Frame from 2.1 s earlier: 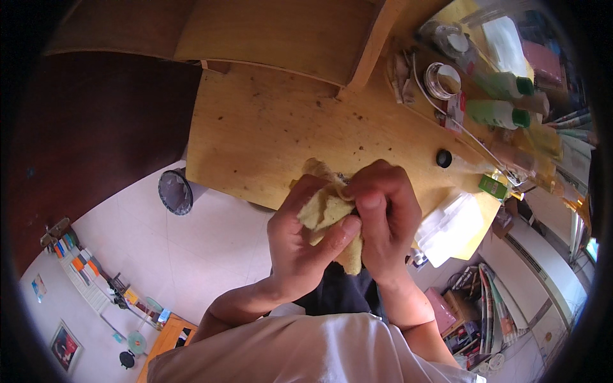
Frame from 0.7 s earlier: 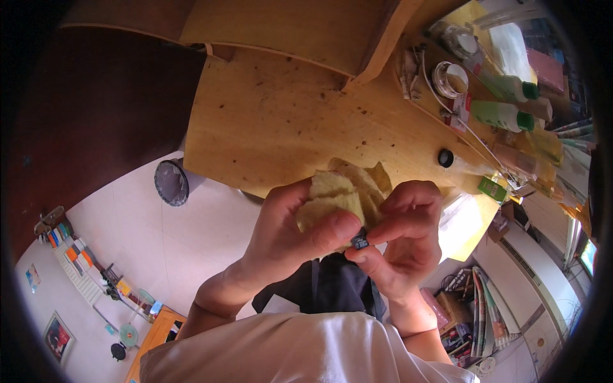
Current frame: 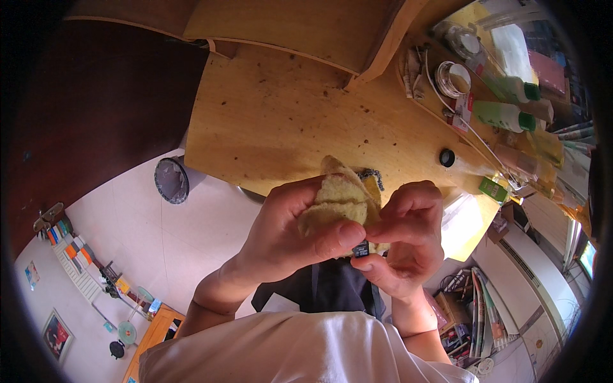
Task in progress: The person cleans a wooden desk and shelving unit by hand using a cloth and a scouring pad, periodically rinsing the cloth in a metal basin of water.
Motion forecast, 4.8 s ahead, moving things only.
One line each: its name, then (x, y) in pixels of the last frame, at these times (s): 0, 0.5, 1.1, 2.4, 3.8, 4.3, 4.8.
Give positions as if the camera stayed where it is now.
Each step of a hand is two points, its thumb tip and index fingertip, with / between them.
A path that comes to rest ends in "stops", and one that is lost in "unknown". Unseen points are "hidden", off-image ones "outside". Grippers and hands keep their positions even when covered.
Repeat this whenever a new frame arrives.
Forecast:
yellow cleaning cloth: (341, 199) (326, 188) (336, 207) (273, 26) (391, 41) (380, 81) (269, 140)
small black memory card: (361, 249) (461, 174) hidden hidden hidden hidden hidden
left hand: (360, 235)/(363, 204) (302, 199)/(305, 174) (308, 228)/(318, 196) (299, 4)/outside (441, 52)/(420, 42) (401, 112)/(396, 86) (290, 163)/(270, 139)
right hand: (346, 264)/(365, 230) (455, 180)/(461, 176) (446, 184)/(448, 169) (423, 123)/(422, 96) (510, 92)/(501, 76) (485, 52)/(472, 37) (375, 198)/(368, 173)

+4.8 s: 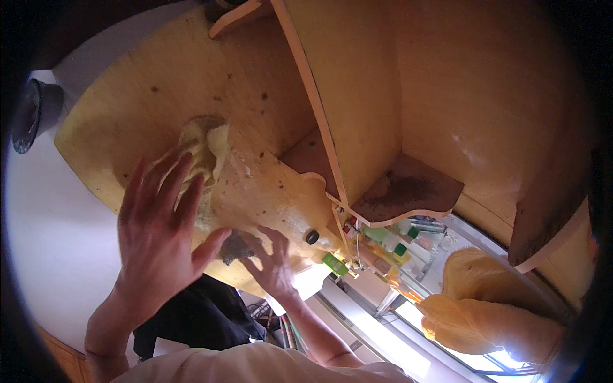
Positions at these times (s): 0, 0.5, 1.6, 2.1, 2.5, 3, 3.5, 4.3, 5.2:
steel wool scouring pad: (236, 247) hidden hidden hidden (235, 254) (237, 242) (247, 242) hidden (234, 256)
left hand: (207, 225)/(197, 187) (411, 222)/(434, 182) (409, 213)/(413, 174) (412, 203)/(415, 169) (411, 173)/(410, 169) (109, 246)/(128, 233) unknown
right hand: (245, 256)/(249, 234) (236, 264)/(244, 246) (232, 259)/(244, 236) (233, 258)/(241, 236) (233, 258)/(242, 238) (243, 252)/(248, 233) (248, 248)/(259, 230) (239, 253)/(245, 239) (245, 250)/(249, 229)

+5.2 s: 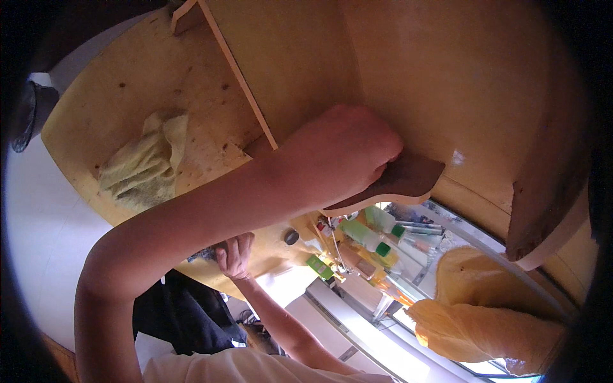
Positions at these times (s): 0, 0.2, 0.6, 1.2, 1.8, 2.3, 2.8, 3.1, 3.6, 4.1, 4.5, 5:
left hand: (379, 163)/(378, 155) (384, 162)/(383, 152) (386, 164)/(389, 155) (362, 157)/(383, 162) (361, 156)/(389, 156) (354, 157)/(383, 156) (343, 159)/(371, 156) (340, 156)/(373, 148) (323, 131)/(350, 121) (301, 101)/(329, 97) (333, 103)/(341, 95) (332, 130)/(351, 122)
right hand: (217, 248)/(222, 228) (215, 248)/(220, 227) (216, 247)/(220, 227) (214, 247)/(219, 227) (214, 246)/(218, 226) (212, 246)/(220, 224) (212, 247)/(223, 224) (210, 244)/(221, 220) (491, 368)/(514, 366) (466, 340)/(459, 335) (458, 343)/(461, 335) (374, 357)/(377, 346)

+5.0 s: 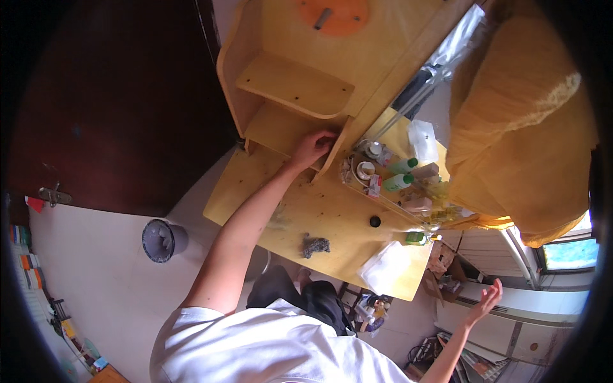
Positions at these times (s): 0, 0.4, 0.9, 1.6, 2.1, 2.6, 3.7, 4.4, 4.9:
yellow cleaning cloth: (278, 216) (278, 216) (278, 216) (278, 216) (278, 216) (278, 216) (273, 196) (328, 153) (292, 185)
steel wool scouring pad: (315, 246) (315, 246) (315, 246) (315, 246) (315, 248) (325, 197) (307, 216) (310, 220) (311, 221)
left hand: (329, 144)/(333, 135) (339, 140)/(341, 131) (339, 138)/(339, 133) (276, 222)/(273, 218) (235, 218)/(228, 199) (227, 193)/(218, 179) (267, 213)/(276, 210) (317, 169)/(323, 161) (278, 192)/(293, 185)
right hand: (496, 290)/(499, 279) (458, 304)/(456, 298) (451, 309)/(448, 304) (361, 278)/(359, 276) (313, 260)/(308, 248) (328, 208)/(322, 196) (303, 226)/(304, 213) (308, 231)/(308, 220) (307, 230)/(309, 219)

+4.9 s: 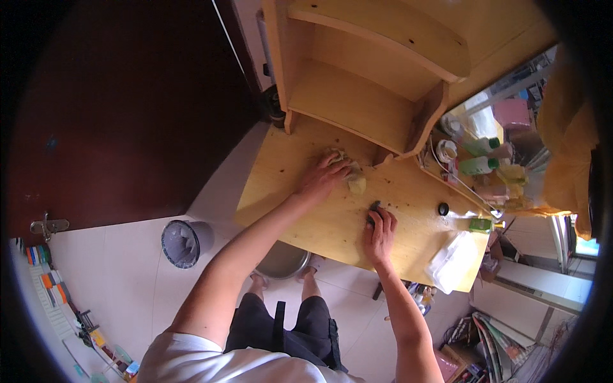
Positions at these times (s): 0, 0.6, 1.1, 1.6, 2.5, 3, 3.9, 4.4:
yellow cleaning cloth: (347, 170) (300, 147) (361, 152) (349, 142) (332, 143) (316, 118) (264, 189) (259, 183)
steel wool scouring pad: (374, 214) (375, 215) (373, 213) (373, 213) (372, 218) (372, 218) (343, 175) (356, 125)
left hand: (330, 182)/(349, 171) (293, 169)/(300, 150) (345, 163)/(355, 144) (346, 151)/(348, 140) (350, 168)/(358, 154) (334, 119)/(331, 104) (275, 213)/(281, 194) (280, 215)/(286, 197)
right hand: (370, 227)/(373, 213) (372, 227)/(373, 214) (369, 229)/(371, 215) (372, 229)/(373, 215) (375, 229)/(376, 217) (377, 228)/(377, 217) (345, 183)/(345, 169) (350, 128)/(352, 122)

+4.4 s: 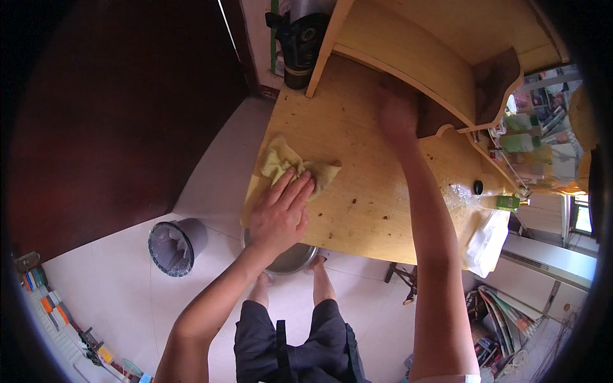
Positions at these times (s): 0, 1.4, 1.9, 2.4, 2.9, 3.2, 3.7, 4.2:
steel wool scouring pad: (391, 88) (327, 80) (333, 72) (385, 96) (410, 94) (406, 124) (379, 172) (323, 79)
right hand: (380, 92)/(380, 86) (331, 83)/(335, 68) (332, 80)/(335, 65) (383, 104)/(389, 87) (404, 95)/(411, 87) (399, 120)/(417, 110) (373, 173)/(380, 160) (322, 78)/(330, 64)

